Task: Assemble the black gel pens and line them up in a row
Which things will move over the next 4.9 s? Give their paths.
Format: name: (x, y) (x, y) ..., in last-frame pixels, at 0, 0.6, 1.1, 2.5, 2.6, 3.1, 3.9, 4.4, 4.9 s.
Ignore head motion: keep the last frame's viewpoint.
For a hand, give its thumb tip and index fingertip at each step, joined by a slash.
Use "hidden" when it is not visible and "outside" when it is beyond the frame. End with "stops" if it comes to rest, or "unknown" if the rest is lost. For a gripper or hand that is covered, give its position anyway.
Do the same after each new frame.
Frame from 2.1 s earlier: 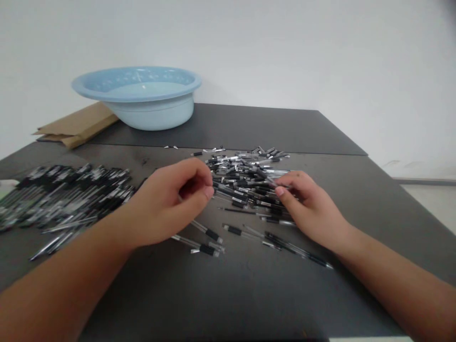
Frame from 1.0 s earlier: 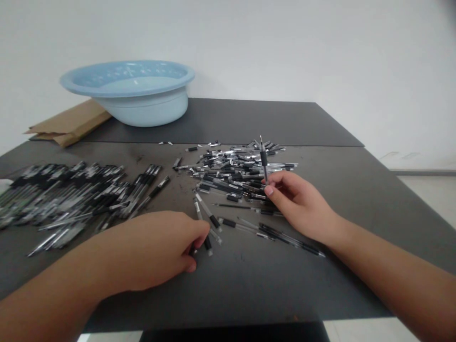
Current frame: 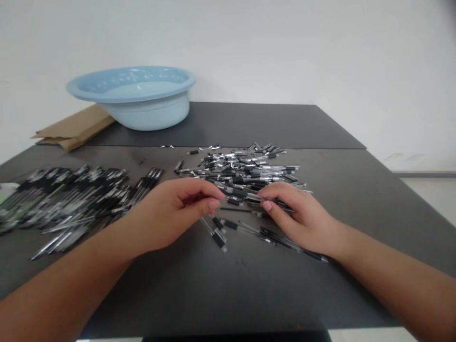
black gel pen: (253, 197) (251, 200) (249, 200) (251, 204) (251, 205) (246, 204) (243, 200) stops
silver pen tip: hidden (216, 189) (216, 189) (218, 194) (219, 196) (208, 190) (210, 188) (209, 185) (207, 184)
left hand: (219, 203)/(220, 203) (211, 188)/(212, 185) (213, 189)/(211, 188) (214, 198)/(216, 196) (216, 199)/(219, 198) (229, 197)/(227, 193) (222, 191)/(229, 187) (217, 187)/(227, 182) (216, 187)/(227, 182)
right hand: (266, 208)/(257, 203) (267, 211)/(257, 208) (267, 210)/(257, 206) (265, 213)/(255, 210) (266, 212)/(255, 213) (262, 219)/(258, 209) (263, 211)/(256, 211) (264, 212)/(260, 211) (264, 212)/(260, 212)

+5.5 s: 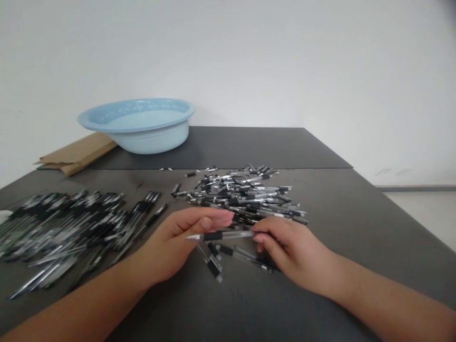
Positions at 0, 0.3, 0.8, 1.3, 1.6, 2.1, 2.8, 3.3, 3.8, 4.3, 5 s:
black gel pen: (232, 235) (232, 226) (205, 223) (209, 231) (210, 231) (214, 232) (220, 238) (225, 244) (234, 233) (270, 264) hidden
silver pen tip: (193, 237) (195, 211) (212, 213) (229, 225) (229, 226) (236, 226) hidden hidden hidden hidden hidden
clear and black pen cap: hidden hidden hidden hidden (262, 175) (264, 212) (253, 232) (247, 242) (253, 224) (272, 212) hidden
bunch of capped black gel pens: (75, 229) (75, 229) (75, 229) (75, 229) (75, 229) (75, 229) (75, 229) (75, 229) (75, 229) (70, 227) (95, 228)
left hand: (217, 221)/(229, 217) (222, 234)/(237, 223) (203, 216)/(215, 234) (219, 230)/(221, 246) (220, 229)/(221, 246) (224, 232)/(232, 229) (228, 241)/(237, 235) (229, 248)/(232, 253) (234, 241)/(238, 237) (116, 254)/(135, 225) (46, 238)/(57, 235)
right hand: (258, 240)/(251, 241) (255, 244)/(251, 252) (271, 174)/(264, 170) (261, 172)/(256, 173) (262, 177)/(261, 175) (259, 213)/(256, 208) (255, 236)/(249, 230) (251, 248)/(248, 243) (252, 237)/(248, 223) (264, 213)/(259, 195) (122, 231)/(143, 207)

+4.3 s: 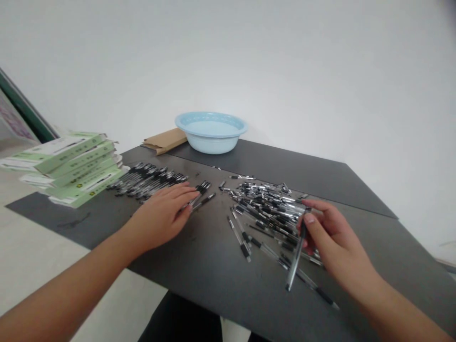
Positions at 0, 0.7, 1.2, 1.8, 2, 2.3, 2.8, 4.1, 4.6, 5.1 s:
bunch of capped black gel pens: (160, 185) (165, 192) (170, 192) (168, 192) (168, 191) (162, 190) (161, 190) (161, 186) stops
left hand: (193, 209)/(202, 196) (154, 187)/(154, 188) (151, 178)/(144, 174) (165, 185)/(164, 171) (166, 184)/(165, 171) (171, 190)/(180, 178) (179, 196)/(186, 183) (179, 214)/(193, 196) (179, 213)/(188, 198) (180, 215)/(194, 198)
right hand: (301, 214)/(296, 203) (192, 198)/(202, 187) (167, 206)/(182, 193) (135, 234)/(162, 196) (151, 219)/(167, 193) (151, 220)/(171, 189) (151, 224)/(185, 189) (168, 225)/(195, 187) (166, 220)/(198, 189) (165, 220)/(200, 189)

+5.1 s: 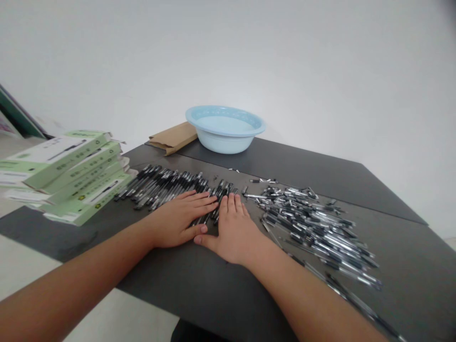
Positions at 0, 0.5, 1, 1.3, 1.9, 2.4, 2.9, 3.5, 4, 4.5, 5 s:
left hand: (208, 229)/(219, 207) (207, 228)/(223, 213) (205, 225)/(221, 213) (205, 223)/(220, 214) (205, 225)/(220, 211) (205, 251)/(220, 208) (209, 235)/(216, 202) (209, 233)/(221, 210) (203, 259)/(221, 210) (211, 251)/(222, 206) (258, 303)/(270, 240)
right hand: (193, 237)/(224, 196) (198, 241)/(221, 196) (199, 231)/(230, 195) (200, 232)/(228, 188) (205, 227)/(226, 191) (220, 201)/(219, 187) (204, 216)/(213, 191) (196, 244)/(213, 195) (206, 218)/(216, 190) (204, 209)/(220, 190) (330, 242)/(326, 201)

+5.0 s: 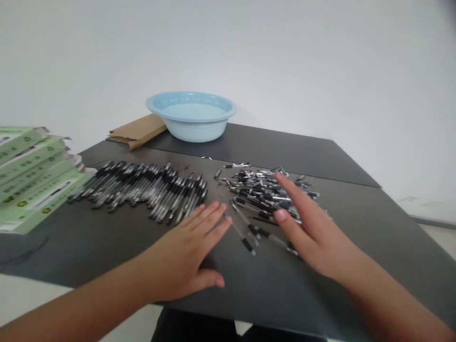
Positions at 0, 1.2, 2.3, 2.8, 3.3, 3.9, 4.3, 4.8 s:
left hand: (222, 278)/(233, 220) (282, 245)/(269, 233) (267, 229)/(267, 227) (280, 236)/(279, 222) (276, 230)/(275, 229) (286, 244)/(271, 237) (289, 244)/(273, 236) (290, 244)/(273, 235)
right hand: (280, 213)/(280, 176) (313, 256)/(312, 251) (312, 239)/(308, 243) (313, 240)/(308, 243) (312, 226)/(307, 224) (280, 192)/(273, 190) (277, 192)/(269, 191) (278, 191)/(273, 192)

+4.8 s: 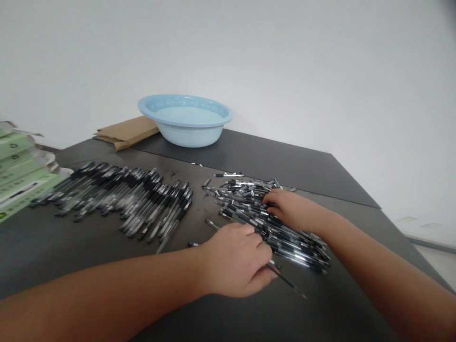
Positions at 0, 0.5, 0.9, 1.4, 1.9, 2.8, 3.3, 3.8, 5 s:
thin black ink refill: (281, 277) (283, 277) (283, 276) (271, 250) (260, 227) (283, 248) (315, 232) (340, 227) (338, 229)
clear pen barrel with black grip: hidden hidden hidden hidden hidden hidden (264, 231) (261, 222) (263, 226)
left hand: (277, 276)/(258, 262) (277, 277)/(258, 262) (277, 275)/(260, 260) (274, 257)/(262, 252) (268, 234)/(273, 243) (273, 256)/(265, 262) (267, 235)/(266, 238) (259, 225)/(260, 231) (262, 228)/(262, 235)
right hand: (269, 208)/(264, 207) (267, 206)/(266, 210) (268, 206)/(267, 210) (277, 202)/(275, 202) (275, 258)/(279, 254) (299, 257)/(298, 233) (330, 236)/(327, 228) (345, 230)/(339, 224) (342, 232)/(337, 226)

